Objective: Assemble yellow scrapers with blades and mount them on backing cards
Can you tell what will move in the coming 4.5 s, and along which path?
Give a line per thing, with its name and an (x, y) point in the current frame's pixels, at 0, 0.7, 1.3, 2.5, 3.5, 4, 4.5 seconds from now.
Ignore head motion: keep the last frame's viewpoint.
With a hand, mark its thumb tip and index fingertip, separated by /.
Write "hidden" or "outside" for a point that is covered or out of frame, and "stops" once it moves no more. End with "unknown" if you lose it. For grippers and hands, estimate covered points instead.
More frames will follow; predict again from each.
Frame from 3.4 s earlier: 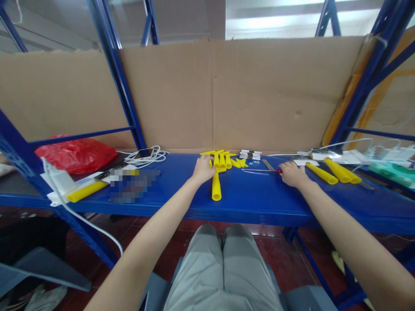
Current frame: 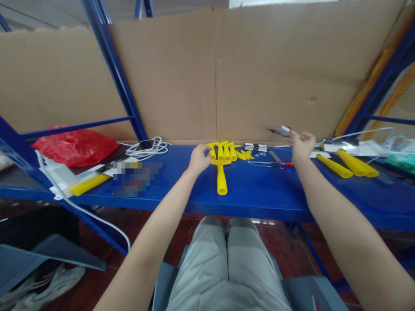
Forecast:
yellow scraper with blade: (221, 176) (221, 176) (220, 179) hidden (223, 153) (225, 154) hidden
black and white backing card: (281, 131) (277, 130) (271, 132) (238, 151) (237, 150) (234, 150) (232, 151)
left hand: (207, 154)/(213, 151) (211, 155)/(213, 156) (226, 172)/(219, 173) unknown
right hand: (291, 132)/(300, 132) (282, 139)/(286, 138) (278, 139)/(282, 138) (249, 150)/(249, 149) (243, 151)/(245, 152) stops

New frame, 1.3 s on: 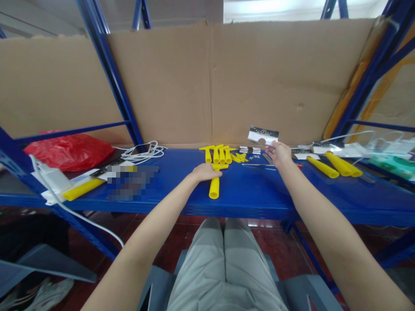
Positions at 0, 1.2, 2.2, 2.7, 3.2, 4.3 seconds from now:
yellow scraper with blade: (215, 181) hidden (218, 156) (221, 157) hidden (248, 171)
black and white backing card: (263, 136) (233, 154) (231, 153) (228, 153) (227, 154) (234, 147)
right hand: (270, 142)/(274, 142) (243, 153)/(242, 152) (237, 154)/(239, 154) (235, 153)/(238, 156) (237, 154)/(240, 156) (242, 146)/(246, 152)

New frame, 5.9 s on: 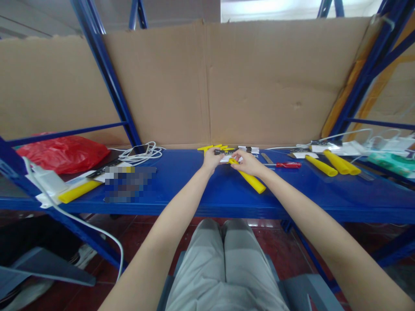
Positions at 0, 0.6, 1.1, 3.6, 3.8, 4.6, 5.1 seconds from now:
yellow scraper with blade: (249, 178) (250, 173) (255, 165) hidden (317, 163) stops
black and white backing card: (225, 155) (226, 151) (228, 146) hidden (298, 152) (302, 150) (302, 150)
left hand: (225, 155)/(222, 147) (221, 154)/(219, 146) (223, 146)/(219, 145) (216, 161)/(218, 157) (212, 164)/(215, 157) (204, 164)/(205, 158) (204, 158)/(202, 155)
right hand: (232, 165)/(231, 159) (236, 164)/(227, 160) (240, 158)/(231, 154) unknown

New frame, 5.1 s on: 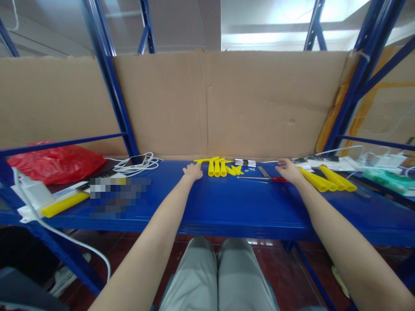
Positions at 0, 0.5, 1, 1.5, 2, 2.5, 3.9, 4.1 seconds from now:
yellow scraper handle: (199, 163) (196, 166) (191, 176) (191, 178) (184, 184) (205, 200) (225, 193) (225, 193)
left hand: (201, 171)/(199, 167) (196, 171)/(194, 165) (184, 173)/(188, 168) (193, 180)/(197, 178) (195, 184)/(192, 182) (217, 189)/(207, 192) (211, 172)/(206, 179) (211, 172)/(206, 179)
right hand: (276, 167)/(275, 161) (275, 168)/(274, 163) (274, 169)/(274, 163) (273, 170)/(272, 164) (272, 170)/(271, 165) (272, 171)/(271, 165) (259, 170)/(266, 171) (258, 169)/(269, 169)

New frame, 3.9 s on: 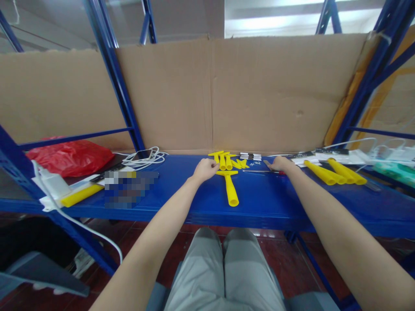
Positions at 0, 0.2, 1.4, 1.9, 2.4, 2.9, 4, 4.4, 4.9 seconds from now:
yellow scraper handle: (230, 186) (230, 186) (230, 186) (232, 188) (224, 193) (216, 194) (219, 173) stops
metal scraper blade: (268, 163) (268, 163) hidden (269, 164) (268, 159) (264, 158) (239, 166) stops
left hand: (217, 166)/(212, 172) (216, 166)/(212, 172) (222, 169)/(219, 175) (234, 178)/(236, 175) (231, 184)/(228, 186) (226, 187)/(229, 186) (220, 176)/(231, 169) (223, 176)/(233, 169) (223, 178)/(234, 172)

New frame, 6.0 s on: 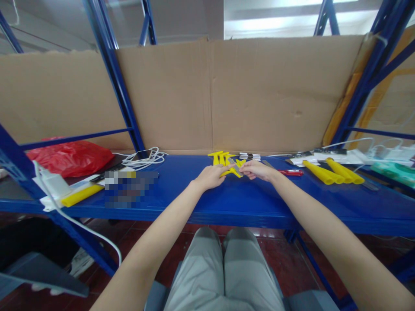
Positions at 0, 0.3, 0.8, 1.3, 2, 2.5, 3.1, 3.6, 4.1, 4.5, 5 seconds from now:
metal scraper blade: (235, 167) (233, 168) (236, 171) (239, 174) (239, 174) (239, 172) (235, 173) stops
left hand: (224, 175)/(233, 165) (224, 175)/(233, 167) (226, 177)/(235, 169) (228, 178)/(239, 173) (228, 176)/(239, 170) (227, 176)/(237, 170) (224, 179)/(233, 172) stops
right hand: (238, 172)/(245, 171) (235, 175)/(242, 174) (236, 179)/(242, 178) (236, 170)/(241, 170) (235, 166)/(242, 167) (235, 166)/(241, 169) (246, 165)/(244, 166) (248, 165)/(245, 166) (249, 164)/(246, 165) (251, 161)/(247, 162) (240, 163)/(241, 161)

